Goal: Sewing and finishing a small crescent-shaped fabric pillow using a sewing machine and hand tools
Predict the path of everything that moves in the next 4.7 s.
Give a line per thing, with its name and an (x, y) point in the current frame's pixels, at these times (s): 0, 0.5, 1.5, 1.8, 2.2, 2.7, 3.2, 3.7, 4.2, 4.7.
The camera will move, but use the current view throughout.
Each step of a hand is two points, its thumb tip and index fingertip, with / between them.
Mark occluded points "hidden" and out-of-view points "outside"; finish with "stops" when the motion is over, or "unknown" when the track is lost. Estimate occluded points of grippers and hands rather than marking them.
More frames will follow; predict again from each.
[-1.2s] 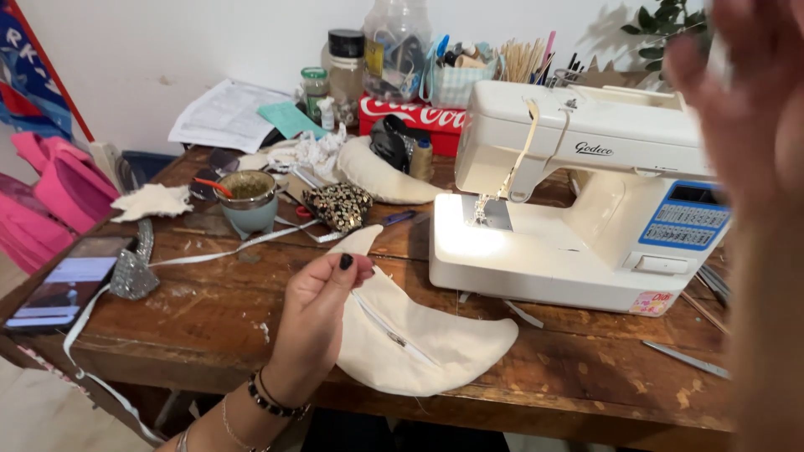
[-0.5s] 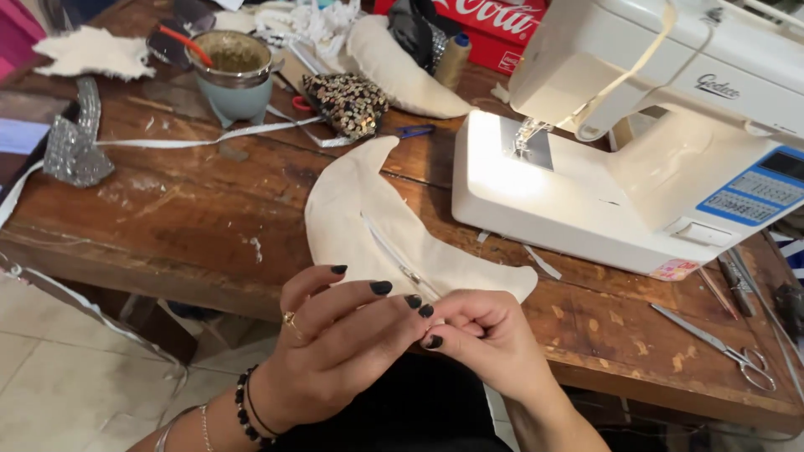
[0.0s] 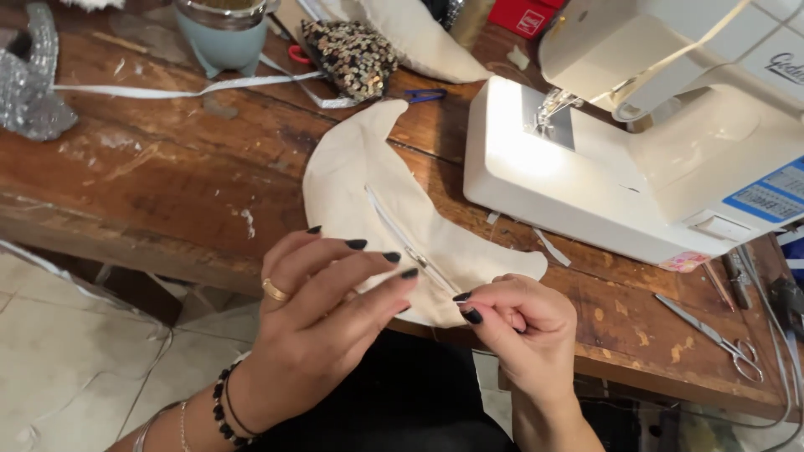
white sewing thread: (450, 303) (481, 326) (483, 321) (486, 329) (484, 290) (482, 250) (480, 259) (480, 260) stops
small hand sewing needle: hidden hidden hidden hidden hidden (456, 238) (461, 242) (452, 234) (464, 243) (470, 251)
left hand: (404, 298)/(412, 285) (471, 318)/(482, 314) (468, 319)/(470, 318) (471, 321)/(484, 317) (464, 310)/(470, 299) (453, 254)/(455, 251) (460, 255)/(460, 258) (455, 245)/(455, 247) (467, 252)/(465, 257) (467, 255)/(468, 259)
right hand: (467, 308)/(467, 305) (490, 330)/(486, 323) (494, 327)/(492, 323) (486, 332)/(482, 322) (489, 304)/(483, 298) (503, 262)/(493, 254) (494, 271)/(491, 261) (521, 264)/(527, 256) (496, 274)/(495, 269) (494, 282)/(488, 274)

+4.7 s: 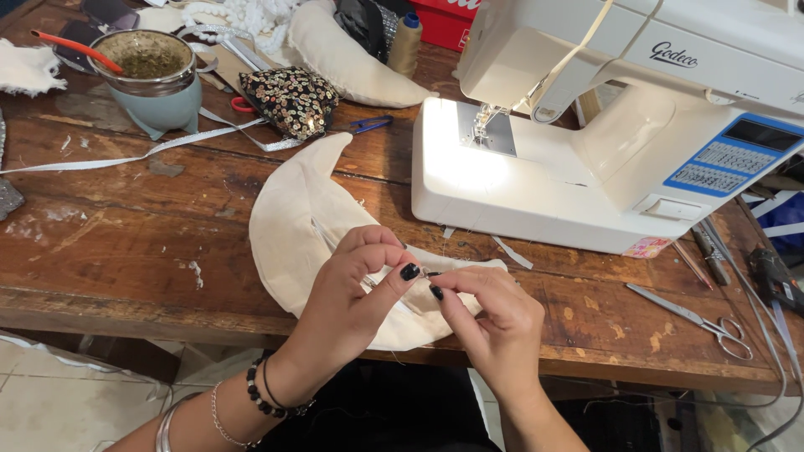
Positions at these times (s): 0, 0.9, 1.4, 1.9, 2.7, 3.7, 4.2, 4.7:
white sewing thread: (426, 276) (408, 278) (453, 326) (444, 365) (427, 359) (101, 140) hidden hidden
left hand: (411, 268)/(417, 272) (411, 280)/(413, 272) (383, 248)/(391, 246) (270, 246)/(275, 230) (265, 344)/(274, 331) (1, 165)/outside unknown
right hand: (445, 290)/(437, 283) (430, 285)/(413, 276) unknown

